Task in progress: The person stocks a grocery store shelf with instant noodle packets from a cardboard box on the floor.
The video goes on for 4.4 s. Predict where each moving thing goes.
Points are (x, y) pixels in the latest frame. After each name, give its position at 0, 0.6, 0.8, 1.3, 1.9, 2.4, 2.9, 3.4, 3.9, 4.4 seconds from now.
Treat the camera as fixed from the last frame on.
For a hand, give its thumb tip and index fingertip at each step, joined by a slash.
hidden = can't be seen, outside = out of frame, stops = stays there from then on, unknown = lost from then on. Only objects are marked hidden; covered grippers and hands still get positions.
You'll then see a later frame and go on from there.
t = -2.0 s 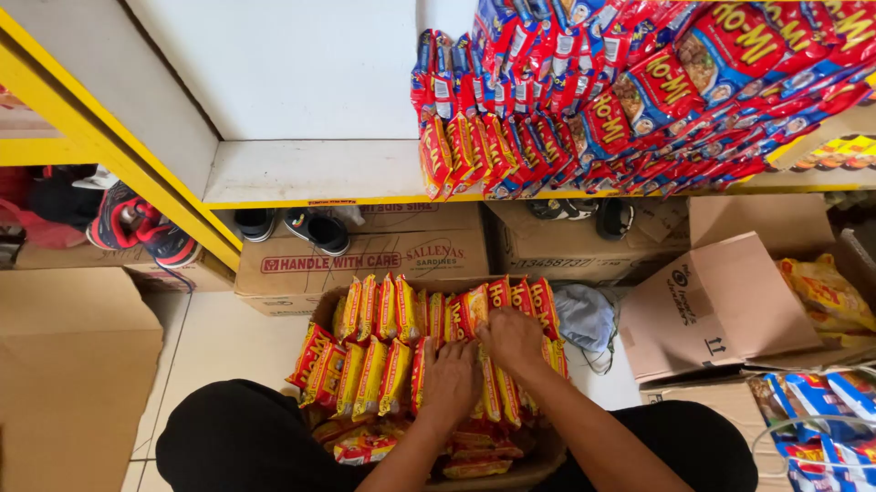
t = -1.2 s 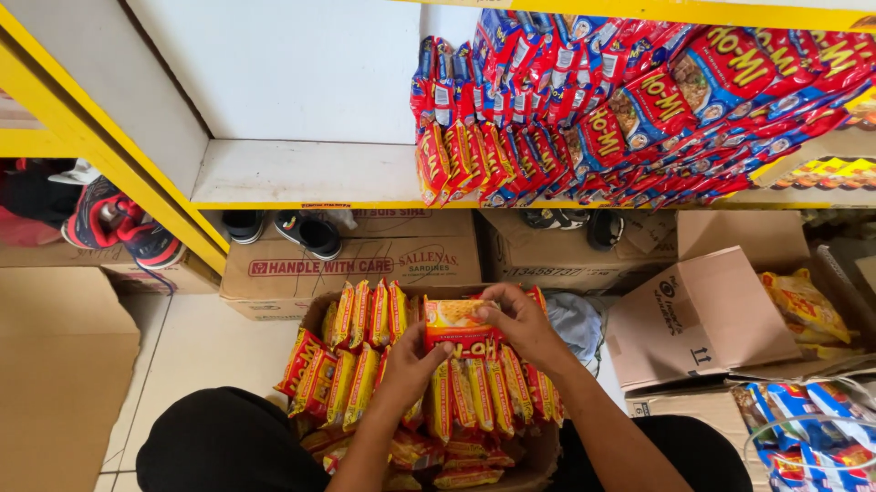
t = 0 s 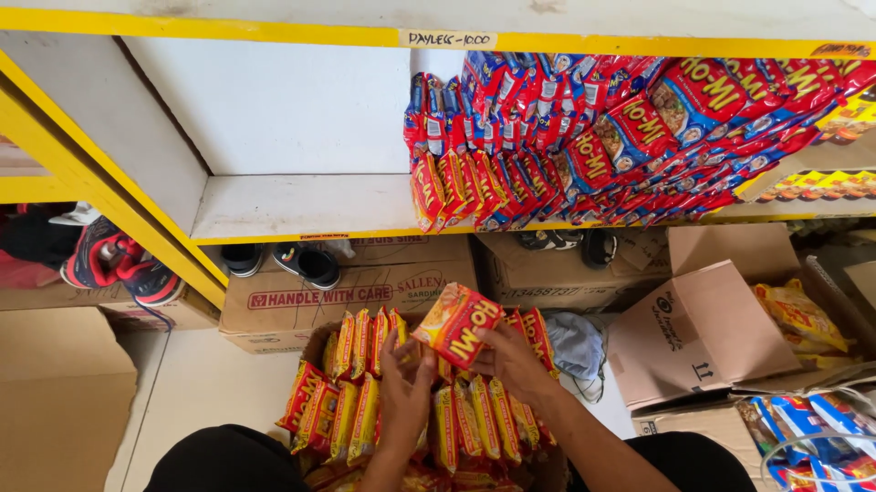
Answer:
red and yellow Ho-Mi noodle packet: (458, 324) (433, 283) (410, 242) (412, 191) (408, 186) (416, 189) stops
left hand: (429, 356)/(398, 330) (426, 317)/(413, 288) (406, 281)/(392, 250) (414, 221)/(398, 200) (413, 217)/(398, 196) (412, 227)/(395, 194) (411, 251)/(396, 216) (447, 372)/(445, 354) (465, 404)/(474, 388) (469, 395)/(477, 373)
right hand: (479, 330)/(472, 323) (437, 310)/(444, 275) (417, 267)/(436, 229) (416, 219)/(417, 187) (414, 200)/(410, 183) (432, 253)/(431, 212) (489, 349)/(487, 325) (491, 372)/(492, 358) (504, 346)/(519, 342) (487, 355)/(501, 338)

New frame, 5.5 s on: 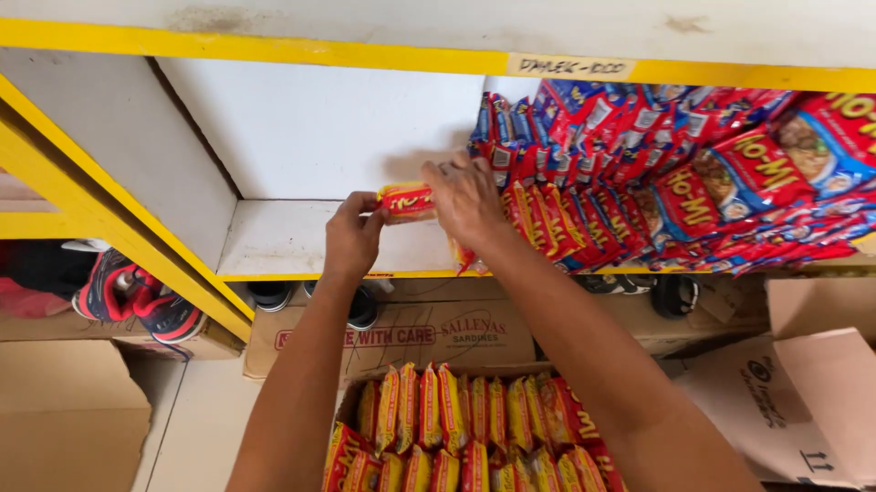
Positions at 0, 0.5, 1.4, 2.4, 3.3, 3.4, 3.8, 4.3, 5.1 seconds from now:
red and yellow Ho-Mi noodle packet: (409, 202) (428, 182) (436, 191) stops
red and yellow Ho-Mi noodle packet: hidden hidden hidden (448, 484) (499, 392) (500, 389) (493, 367) (453, 273) (452, 237)
left hand: (384, 208)/(378, 201) (402, 191)/(398, 185) (391, 213)/(395, 188) (452, 465)/(450, 439) (472, 422)/(446, 383) (477, 417)/(461, 387) (463, 386)/(458, 367) (444, 313)/(424, 286) (441, 276)/(436, 253)
right hand: (437, 185)/(430, 180) (413, 221)/(407, 207) (413, 275)/(415, 234) (450, 430)/(470, 391) (529, 402)/(515, 378) (534, 401)/(519, 374) (508, 394)/(509, 362) (467, 292)/(474, 269) (465, 269)/(466, 251)

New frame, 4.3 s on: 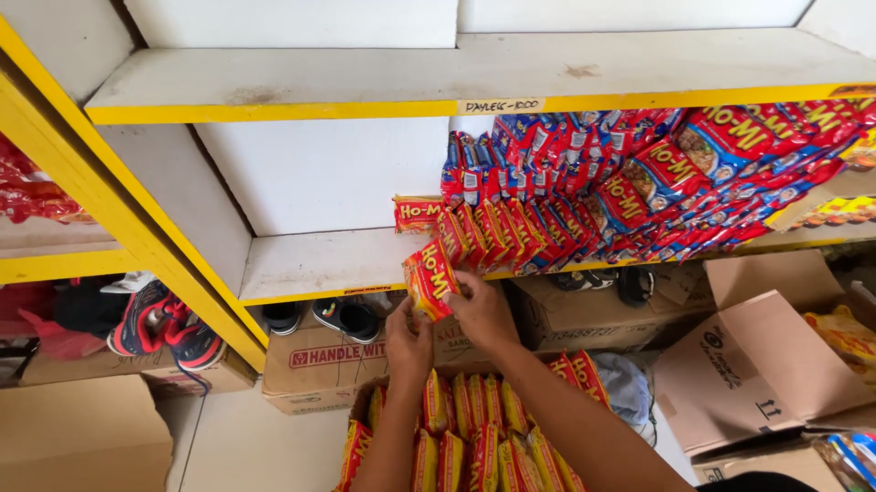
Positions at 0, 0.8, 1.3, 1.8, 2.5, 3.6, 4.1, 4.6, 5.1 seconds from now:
red and yellow Ho-Mi noodle packet: (431, 280) (427, 251) (423, 250) (436, 252) stops
red and yellow Ho-Mi noodle packet: hidden hidden hidden hidden hidden (484, 429) (488, 416) (492, 395) (502, 394)
left hand: (428, 317)/(408, 297) (424, 288)/(417, 269) (423, 289)/(415, 266) (427, 295)/(418, 267) (457, 417)/(454, 385) (479, 417)/(468, 432) (459, 388)/(450, 387) (479, 405)/(454, 381) (479, 392)/(460, 357)
right hand: (445, 296)/(449, 277) (442, 277)/(441, 262) (438, 276)/(439, 261) (476, 325)/(484, 286) (528, 413)/(521, 396) (488, 459)/(489, 407) (504, 421)/(498, 404) (522, 401)/(507, 385) (531, 369)/(521, 365)

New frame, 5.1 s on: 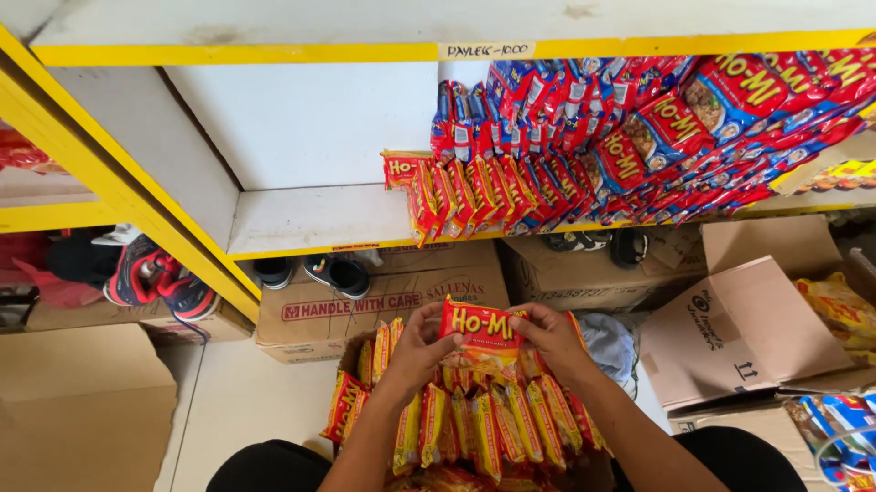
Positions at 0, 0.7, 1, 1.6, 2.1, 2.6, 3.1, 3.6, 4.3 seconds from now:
red and yellow Ho-Mi noodle packet: (482, 339) (415, 245) (407, 225) (409, 206) stops
left hand: (461, 337)/(446, 306) (415, 286)/(391, 277) (410, 272)/(397, 249) (406, 240)/(401, 223) (405, 248)/(394, 222) (410, 294)/(402, 265) (418, 384)/(396, 371) (426, 387)/(404, 378) (458, 384)/(456, 372)
right hand: (513, 319)/(504, 315) (443, 251)/(445, 252) (425, 236)/(427, 237) (419, 233)/(422, 228) (444, 260)/(442, 248) (528, 343)/(523, 340) (486, 384)/(487, 382) (443, 403)/(443, 394) (457, 354)/(454, 363)

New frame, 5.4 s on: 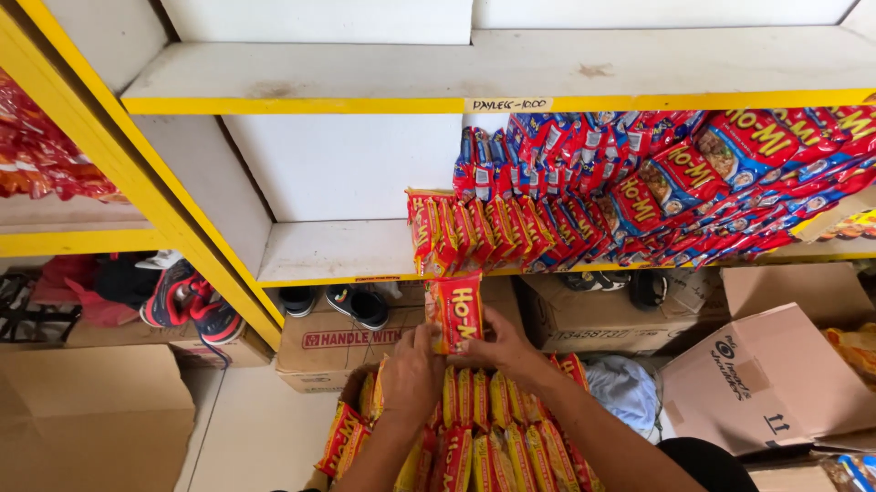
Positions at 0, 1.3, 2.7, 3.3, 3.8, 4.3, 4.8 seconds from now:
red and yellow Ho-Mi noodle packet: (456, 313) (416, 228) (430, 230) stops
red and yellow Ho-Mi noodle packet: (454, 459) (454, 459) (454, 459) (454, 459) (476, 454) (488, 417) (481, 387)
left hand: (439, 355)/(434, 329) (409, 261)/(407, 251) (423, 286)/(399, 256) (480, 470)/(456, 456) outside/(463, 488) (487, 453)/(468, 446) (482, 411)/(467, 419)
right hand: (463, 341)/(460, 310) (411, 256)/(411, 235) (500, 359)/(497, 339) (499, 434)/(499, 420) (483, 434)/(494, 427) (496, 385)/(501, 395) (494, 390)/(498, 366)

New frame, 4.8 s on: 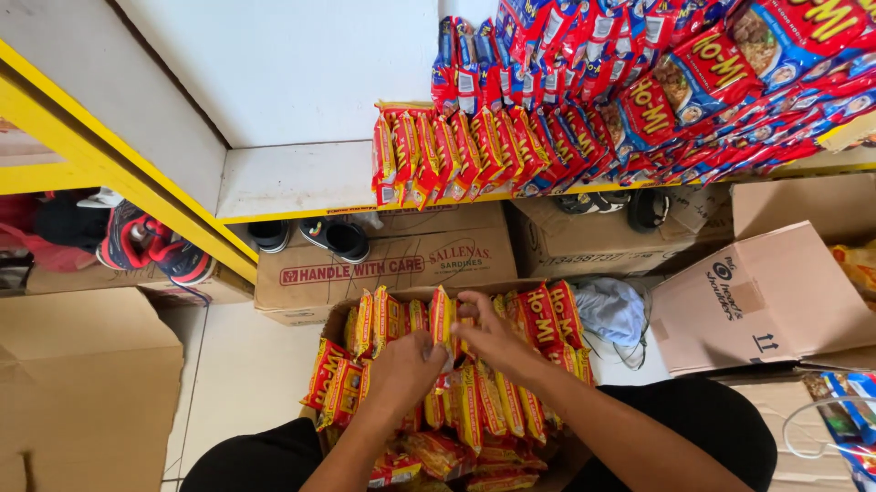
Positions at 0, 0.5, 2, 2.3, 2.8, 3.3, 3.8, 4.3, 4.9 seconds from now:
red and yellow Ho-Mi noodle packet: (442, 323) (439, 313) (344, 166) (357, 158) (359, 151) stops
left hand: (442, 347)/(428, 354) (442, 312)/(439, 326) (358, 206)/(351, 199) (363, 196)/(358, 188) (368, 194)/(360, 183) (368, 200)/(361, 185) (370, 218)/(350, 194) (390, 338)/(380, 338) (399, 401)/(379, 398)
right hand: (456, 325)/(462, 300) (446, 351)/(452, 309) (360, 240)/(361, 207) (364, 236)/(370, 197) (367, 248)/(371, 200) (369, 254)/(376, 200) (409, 267)/(402, 238) (448, 354)/(441, 348) (417, 385)/(417, 365)

